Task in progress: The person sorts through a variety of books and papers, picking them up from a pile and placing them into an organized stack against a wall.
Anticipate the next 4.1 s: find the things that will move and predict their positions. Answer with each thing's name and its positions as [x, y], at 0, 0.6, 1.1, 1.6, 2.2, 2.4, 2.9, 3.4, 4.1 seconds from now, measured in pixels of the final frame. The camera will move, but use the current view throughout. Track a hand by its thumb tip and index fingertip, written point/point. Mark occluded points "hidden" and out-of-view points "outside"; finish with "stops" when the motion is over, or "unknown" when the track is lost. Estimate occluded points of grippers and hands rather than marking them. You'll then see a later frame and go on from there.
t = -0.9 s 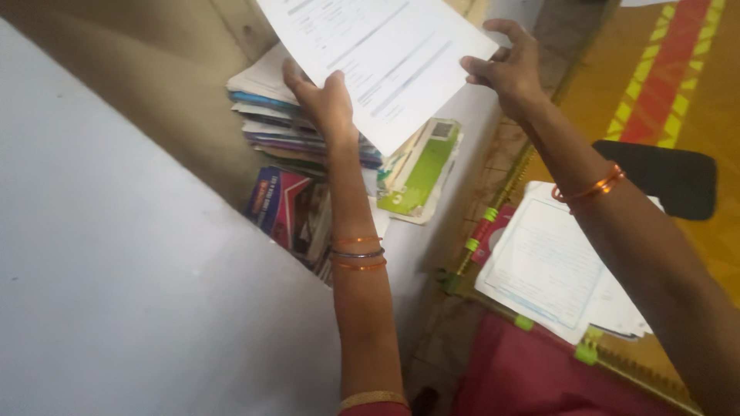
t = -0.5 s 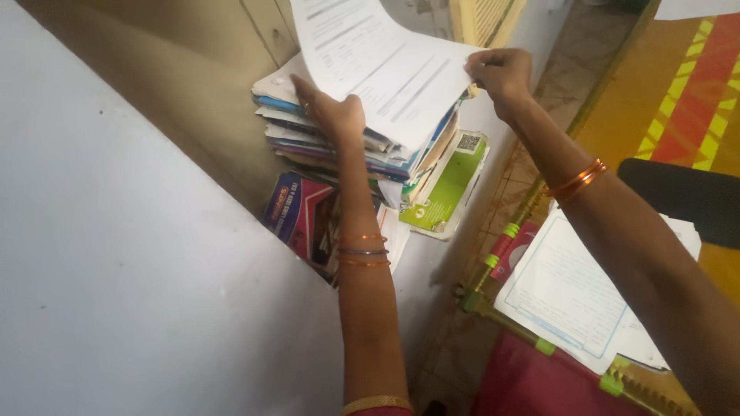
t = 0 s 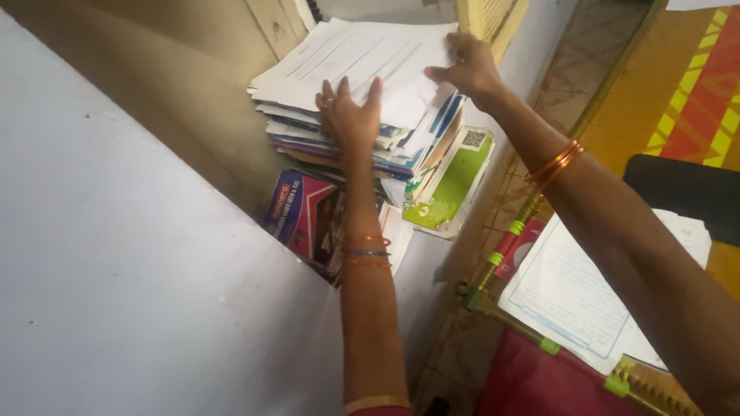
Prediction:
bunch of handwritten sheets with blue border: [576, 291] [576, 291] [592, 273] [613, 277] [629, 273] [632, 268] [622, 282] [639, 282] [670, 204]
left hand: [378, 80]/[343, 77] [536, 152]/[527, 145] [555, 253]/[539, 236] [562, 270]/[550, 258] [581, 256]/[573, 249] [585, 255]/[578, 248] [586, 254]/[567, 244] [573, 224]/[583, 234] [587, 159]/[587, 165]
right hand: [430, 73]/[451, 39] [565, 146]/[574, 131] [644, 273]/[672, 261] [645, 283]/[676, 273] [644, 272]/[686, 268] [662, 262]/[671, 264] [664, 264]/[663, 259] [679, 259]/[678, 262] [701, 208]/[708, 200]

